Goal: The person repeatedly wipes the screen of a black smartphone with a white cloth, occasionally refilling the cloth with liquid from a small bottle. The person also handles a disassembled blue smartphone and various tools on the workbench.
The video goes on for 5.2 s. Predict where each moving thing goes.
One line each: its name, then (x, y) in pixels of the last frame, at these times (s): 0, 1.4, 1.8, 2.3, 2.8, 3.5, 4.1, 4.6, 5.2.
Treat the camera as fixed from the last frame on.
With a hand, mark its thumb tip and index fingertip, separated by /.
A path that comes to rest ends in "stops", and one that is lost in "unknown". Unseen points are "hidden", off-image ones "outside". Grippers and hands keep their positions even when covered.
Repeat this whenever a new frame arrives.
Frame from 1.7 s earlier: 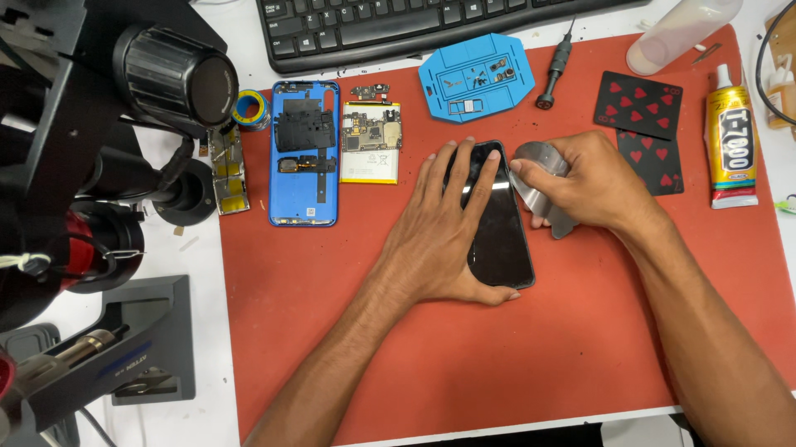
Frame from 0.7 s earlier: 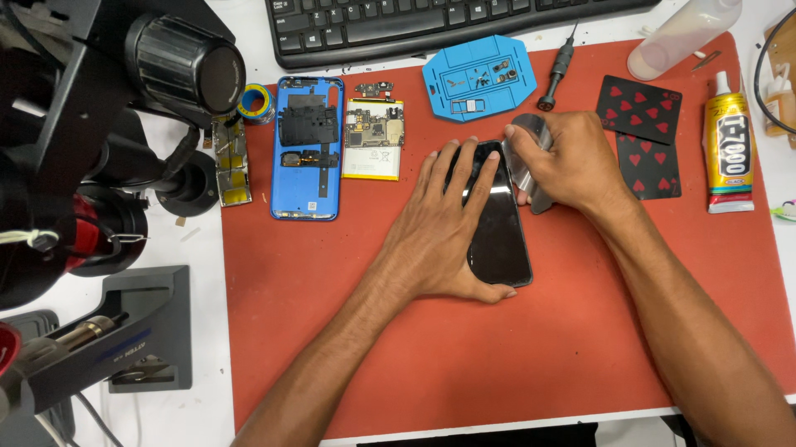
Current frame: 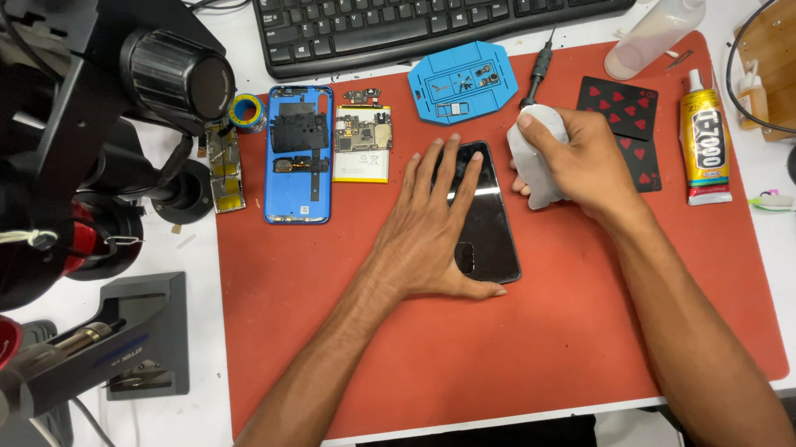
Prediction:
black smartphone: (483, 214) (469, 197) stops
thin metal pry card: (537, 156) (542, 235) (543, 252) (542, 254) (531, 250) (519, 230) (513, 214) (511, 208) (505, 191)
left hand: (504, 292)/(481, 155) (500, 269)/(471, 134) (498, 270)/(470, 141) (498, 272)/(466, 141) (499, 273)/(463, 140) (501, 272)/(464, 142) (497, 275)/(453, 144) stops
right hand: (520, 114)/(526, 146) (516, 210)/(519, 223) (512, 237)/(519, 249) (512, 241)/(523, 258) (511, 225)/(516, 242) (500, 198)/(512, 221) (498, 181)/(516, 200) (497, 173)/(513, 192) (488, 155)/(505, 173)

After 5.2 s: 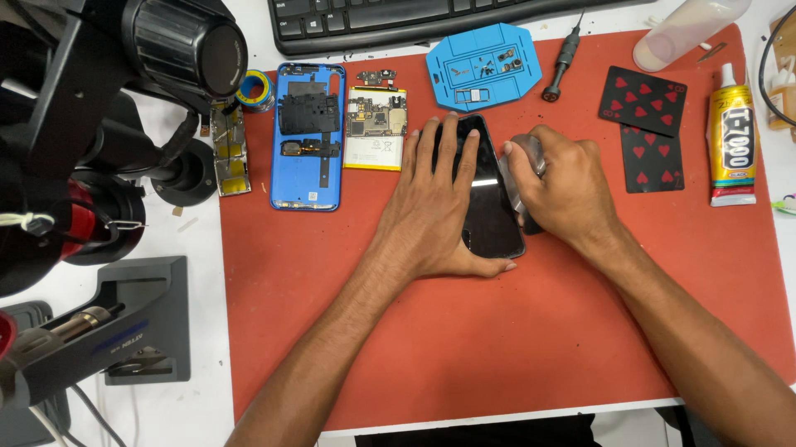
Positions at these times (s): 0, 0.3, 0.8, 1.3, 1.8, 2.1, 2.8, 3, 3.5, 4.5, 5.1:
black smartphone: (486, 189) (485, 189) (484, 188) (482, 189) (482, 192) (478, 194) (476, 193) (474, 193) (485, 196) (477, 214) (482, 217)
thin metal pry card: (524, 183) (518, 167) (510, 136) (506, 117) (550, 166) (565, 193) (555, 183) (557, 186) (579, 170) (558, 182) (560, 185)
left hand: (515, 266)/(476, 134) (516, 268)/(475, 132) (514, 268)/(471, 134) (513, 267)/(470, 131) (519, 247)/(478, 129) (500, 212)/(499, 150) (459, 188)/(485, 162) (502, 185)/(452, 141) (507, 190)/(454, 113) (543, 237)/(530, 172) (486, 178)/(466, 169)
right hand: (508, 144)/(525, 164) (504, 125)/(517, 146) (492, 92)/(508, 124) (492, 70)/(520, 100) (527, 130)/(539, 142) (533, 172)/(545, 180) (536, 161)/(542, 171) (540, 160)/(539, 172) (565, 147)/(562, 162) (551, 156)/(555, 164) (556, 163)/(560, 171)

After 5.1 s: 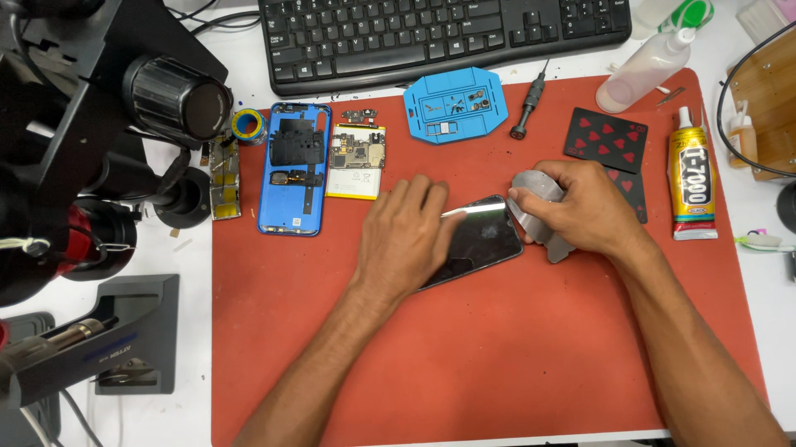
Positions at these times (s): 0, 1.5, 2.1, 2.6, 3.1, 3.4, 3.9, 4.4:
black smartphone: (453, 245) (446, 242) (446, 251) (444, 254) (444, 251) (448, 243) (480, 217) (468, 242)
thin metal pry card: (540, 215) (540, 221) (536, 222) (530, 219) (535, 221) (553, 228) stops
left hand: (456, 209)/(438, 200) (513, 259)/(464, 212) (510, 265)/(469, 204) (510, 267)/(463, 222) (514, 263)/(465, 211) (512, 260)/(482, 197) (531, 216)/(521, 179) (627, 77)/(639, 62)
right hand: (523, 195)/(529, 203) (522, 206)/(540, 226) (520, 208)/(540, 235) (507, 201)/(528, 220) (529, 189)/(525, 197) (550, 162)/(543, 173) (601, 124)/(598, 137) (733, 56)/(726, 66)

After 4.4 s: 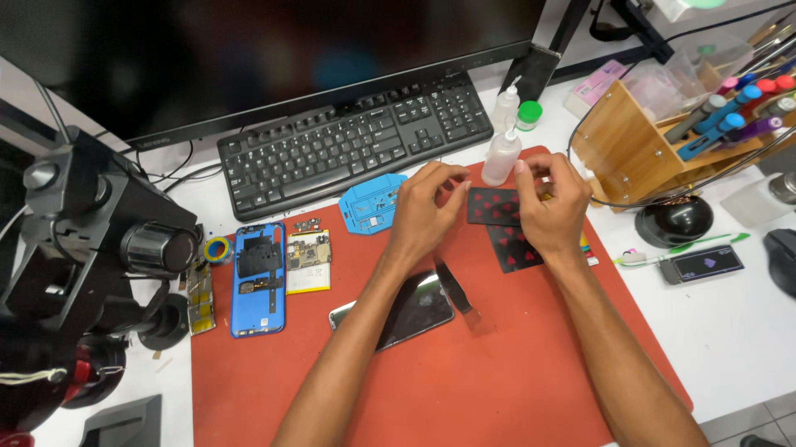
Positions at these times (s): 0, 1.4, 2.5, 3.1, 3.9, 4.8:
translucent squeeze bottle: (501, 158) (441, 246) (433, 305) (413, 295) (389, 297) (399, 298)
left hand: (468, 184)/(470, 175) (433, 216)/(419, 192) (414, 268)/(413, 274) (410, 322)/(403, 260) (375, 316)/(376, 279) (390, 313)/(390, 276)
right hand: (523, 162)/(524, 167) (440, 255)/(452, 207) (432, 316)/(422, 273) (413, 311)/(409, 264) (448, 275)/(448, 290) (452, 276)/(451, 289)

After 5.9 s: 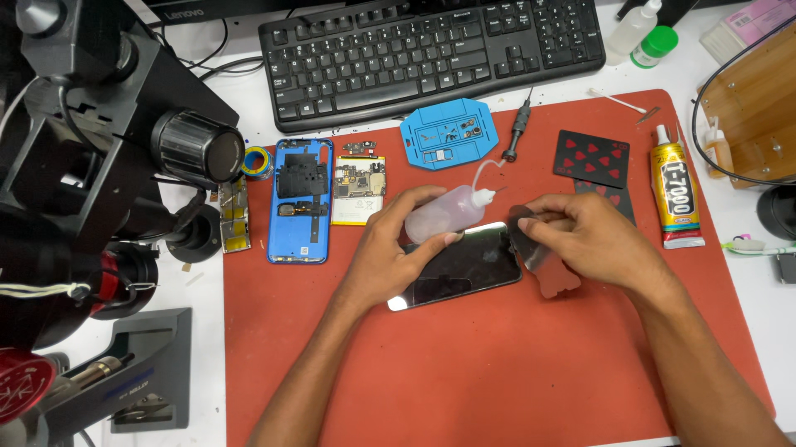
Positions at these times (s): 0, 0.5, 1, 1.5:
translucent squeeze bottle: (445, 215) (455, 200) (494, 172) (555, 161)
left hand: (455, 239)/(448, 197) (466, 222)/(450, 185) (498, 196)/(485, 154) (548, 188)/(556, 134)
right hand: (527, 225)/(515, 224) (514, 219)/(507, 212) (517, 205)/(511, 210) (541, 194)/(574, 131)

